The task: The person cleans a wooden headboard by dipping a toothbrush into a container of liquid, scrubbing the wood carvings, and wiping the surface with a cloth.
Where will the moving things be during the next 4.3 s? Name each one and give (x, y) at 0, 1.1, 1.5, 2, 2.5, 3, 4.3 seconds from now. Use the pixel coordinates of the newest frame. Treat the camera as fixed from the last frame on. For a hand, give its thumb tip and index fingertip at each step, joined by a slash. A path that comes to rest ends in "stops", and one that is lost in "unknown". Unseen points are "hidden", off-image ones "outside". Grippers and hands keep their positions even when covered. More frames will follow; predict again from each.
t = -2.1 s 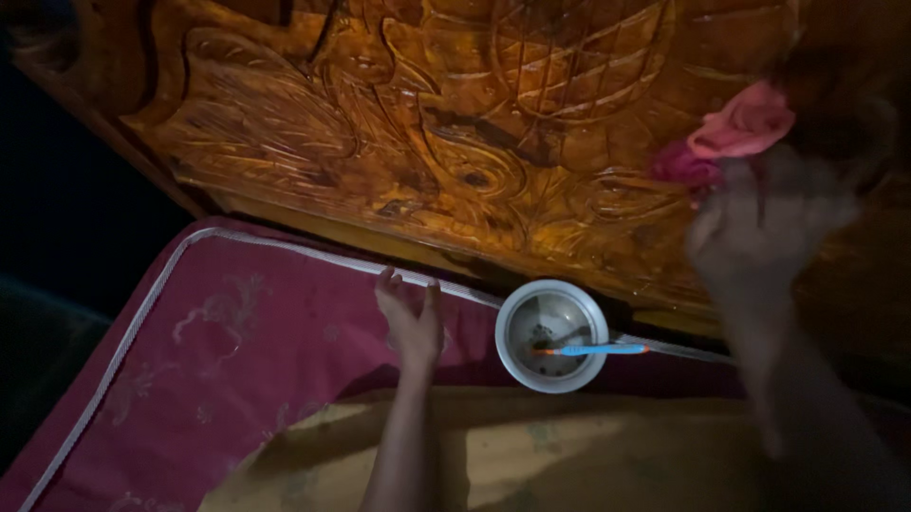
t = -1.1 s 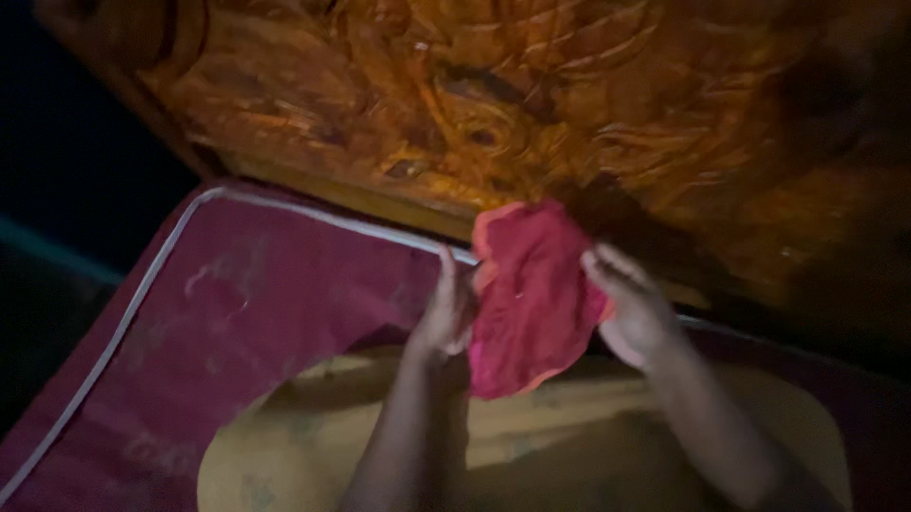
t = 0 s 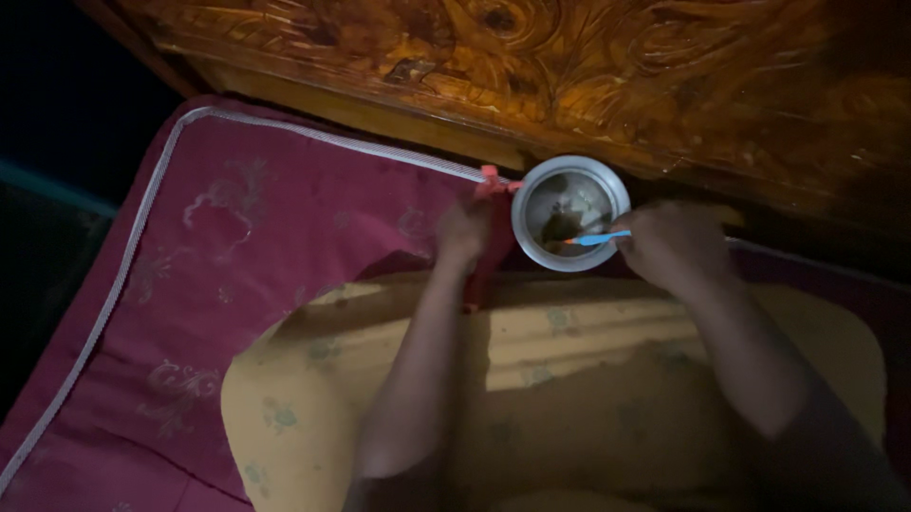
red cloth with orange edging: (491, 235) (486, 186) (488, 191) (484, 187) (473, 185) (469, 183) (430, 185)
orange and blue toothbrush: (605, 238) (868, 22) outside outside (868, 52) (872, 37) (592, 229)
left hand: (484, 198)/(491, 190) (419, 146)/(442, 117) (426, 153)/(447, 129) (420, 152)/(440, 127) (404, 150)/(430, 126) (403, 149)/(427, 128) (380, 151)/(368, 124)
right hand: (627, 243)/(622, 233) (887, 107)/(878, 111) outside (890, 85)/(897, 97) (903, 114)/(893, 138) outside/(905, 129) (604, 228)/(603, 232)

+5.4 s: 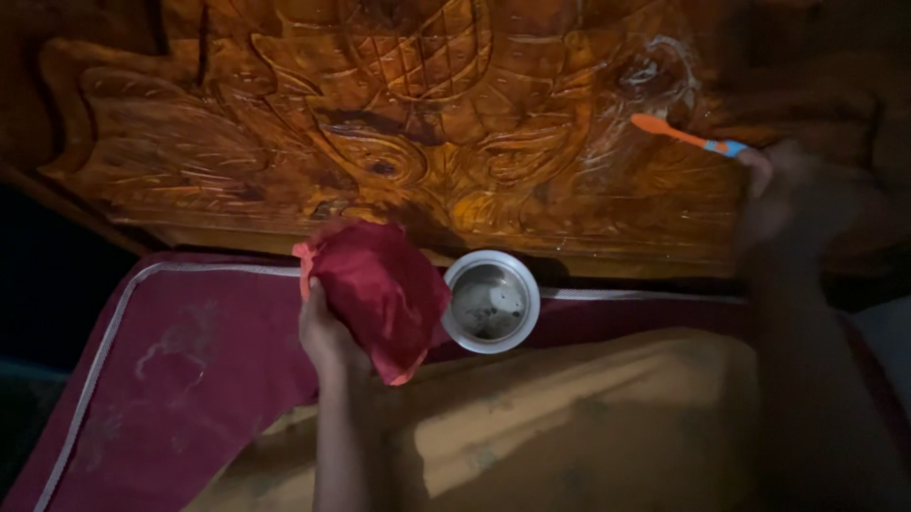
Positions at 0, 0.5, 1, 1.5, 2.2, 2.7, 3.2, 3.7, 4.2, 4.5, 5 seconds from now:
red cloth with orange edging: (376, 296) (381, 301) (375, 297) (378, 300) (386, 301) (380, 298) (377, 303) (381, 302) (368, 306) (383, 314) (392, 320)
orange and blue toothbrush: (702, 141) (634, 192) (625, 221) (661, 205) (671, 129) (686, 123) (710, 168) (692, 162) (510, 292) (507, 311) (506, 311)
left hand: (309, 280)/(330, 272) (322, 279)/(334, 268) (310, 278)/(325, 267) (314, 285)/(330, 270) (324, 282)/(341, 263) (318, 282)/(329, 260) (316, 285)/(321, 254) (315, 285)/(322, 260) (319, 285)/(312, 258) (340, 281)/(334, 255) (354, 288)/(356, 262)
right hand: (741, 175)/(751, 190) (690, 209)/(706, 227) (666, 232)/(693, 244) (693, 226)/(722, 239) (652, 190)/(636, 211) (698, 172)/(695, 183) (715, 215)/(716, 219) (680, 219)/(674, 211) (546, 309)/(547, 307) (532, 308)/(530, 312) (541, 318)/(539, 313)

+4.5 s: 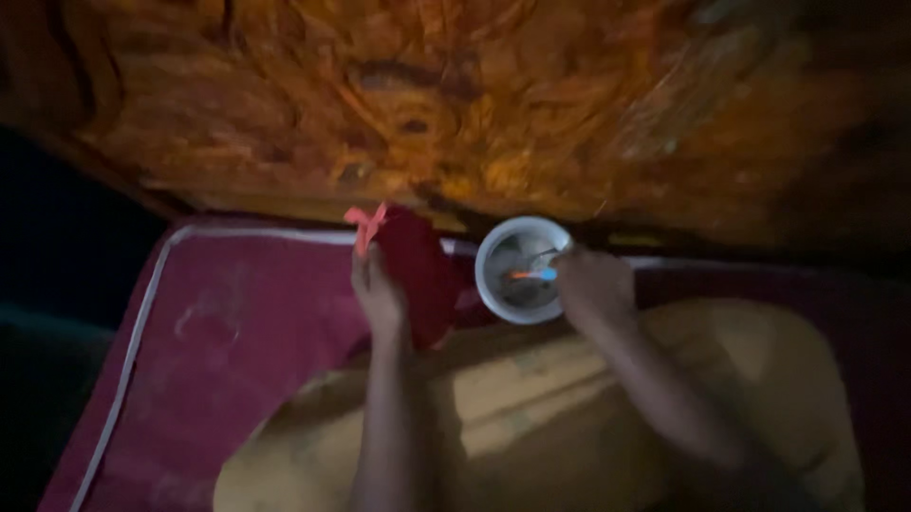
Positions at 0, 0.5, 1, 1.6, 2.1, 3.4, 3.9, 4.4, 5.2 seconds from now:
red cloth with orange edging: (414, 274) (423, 282) (529, 270) (560, 290) (552, 288) (528, 280) (517, 274) (520, 278) (402, 290)
orange and blue toothbrush: (539, 274) (539, 274) (766, 82) (734, 148) (842, 128) (691, 142) (715, 144) (653, 187) (687, 162)
left hand: (371, 240)/(364, 213) (385, 247)/(386, 221) (462, 262)/(490, 233) (501, 270)/(525, 245) (489, 269)/(514, 242) (471, 275)/(499, 245) (461, 273)/(485, 240) (463, 275)/(485, 247) (370, 277)/(362, 245)
right hand: (566, 272)/(563, 276) (577, 282)/(574, 277) (802, 132)/(807, 148) (769, 195)/(778, 182) (833, 184)/(829, 193) (709, 190)/(720, 177) (720, 204)/(726, 195) (683, 230)/(693, 217) (698, 195)/(707, 188)

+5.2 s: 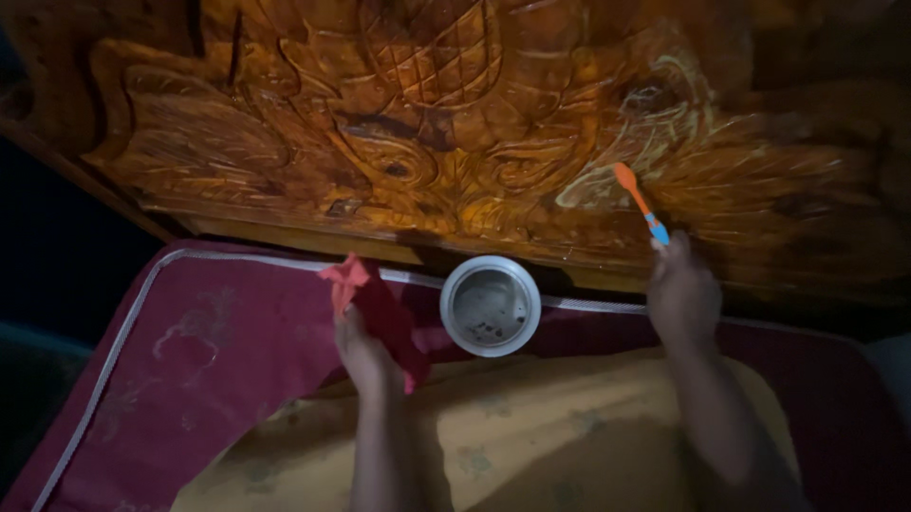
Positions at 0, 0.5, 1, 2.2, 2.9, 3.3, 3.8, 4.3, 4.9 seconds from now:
red cloth with orange edging: (379, 320) (394, 315) (403, 313) (398, 309) (479, 323) (733, 172) (719, 106) (732, 147) (744, 171)
orange and blue toothbrush: (646, 212) (643, 217) (660, 223) (529, 292) (534, 303) (538, 311) stops
left hand: (348, 307)/(344, 276) (370, 299)/(369, 278) (375, 299)/(369, 271) (363, 293)/(361, 265) (410, 290)/(447, 271) (454, 291)/(463, 274) (462, 294)/(458, 281) stops
right hand: (656, 242)/(666, 236) (663, 260)/(677, 241) (706, 255)/(712, 258) (585, 297)/(586, 298) (529, 305)/(532, 280) (682, 201)/(713, 175) (652, 128)/(683, 77) (638, 158)/(701, 130) (662, 179)/(730, 144)

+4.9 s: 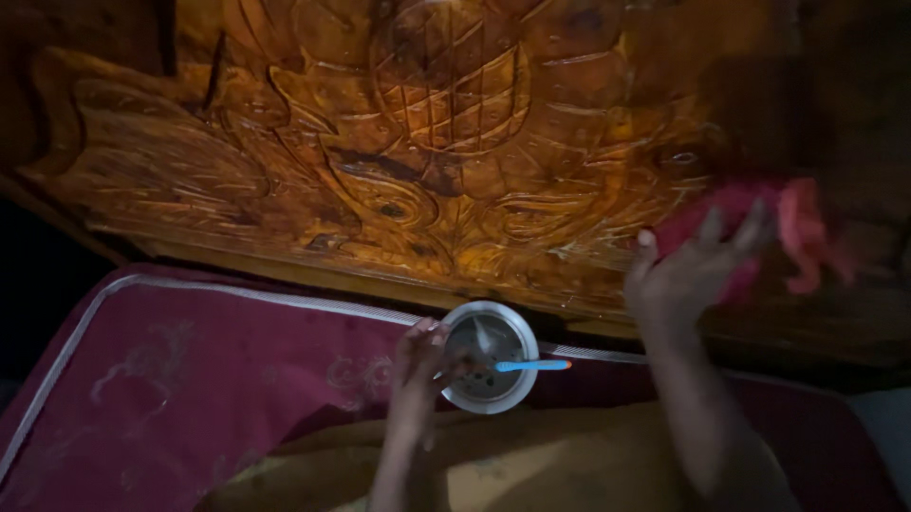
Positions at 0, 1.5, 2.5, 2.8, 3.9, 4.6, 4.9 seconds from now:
red cloth with orange edging: (740, 232) (729, 234) (731, 290) (661, 276) (594, 296) (641, 354) (595, 357)
left hand: (435, 340)/(430, 324) (430, 337)/(421, 322) (417, 338)/(414, 322) (424, 341)/(418, 324) (434, 350)/(428, 327) (558, 370)/(568, 334) (503, 333)/(518, 315)
right hand: (655, 232)/(728, 204) (662, 242)/(692, 217) (709, 283)/(709, 269) (614, 267)/(608, 246) (619, 268)/(630, 268) (717, 286)/(670, 281) (673, 319)/(651, 253)

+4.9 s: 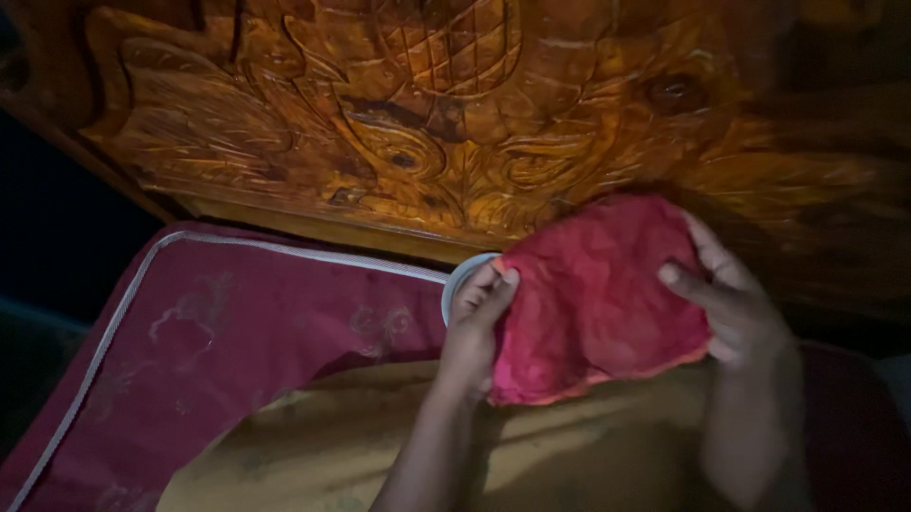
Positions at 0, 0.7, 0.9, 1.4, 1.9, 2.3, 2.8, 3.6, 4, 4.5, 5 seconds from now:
red cloth with orange edging: (601, 300) (598, 296) (579, 303) (581, 301) (522, 308) (515, 310) (501, 316) (578, 314) (646, 266) (642, 242) (630, 249)
left hand: (512, 276)/(527, 260) (490, 275)/(498, 270) (470, 269)/(478, 262) (471, 282)/(474, 279) (482, 287)/(483, 272) (470, 280)/(469, 269) (462, 286)/(463, 261) (520, 318)/(519, 299) (567, 340)/(569, 332) (560, 321)/(563, 314) (636, 234)/(625, 206)
right hand: (678, 262)/(662, 202) (675, 282)/(681, 205) (674, 297)/(667, 237) (691, 273)/(690, 236) (655, 252)/(640, 270) (599, 307)/(613, 340) (576, 319)/(576, 285) (661, 271)/(669, 250) (696, 201)/(723, 180) (680, 184)/(718, 168) (661, 226)/(679, 205)

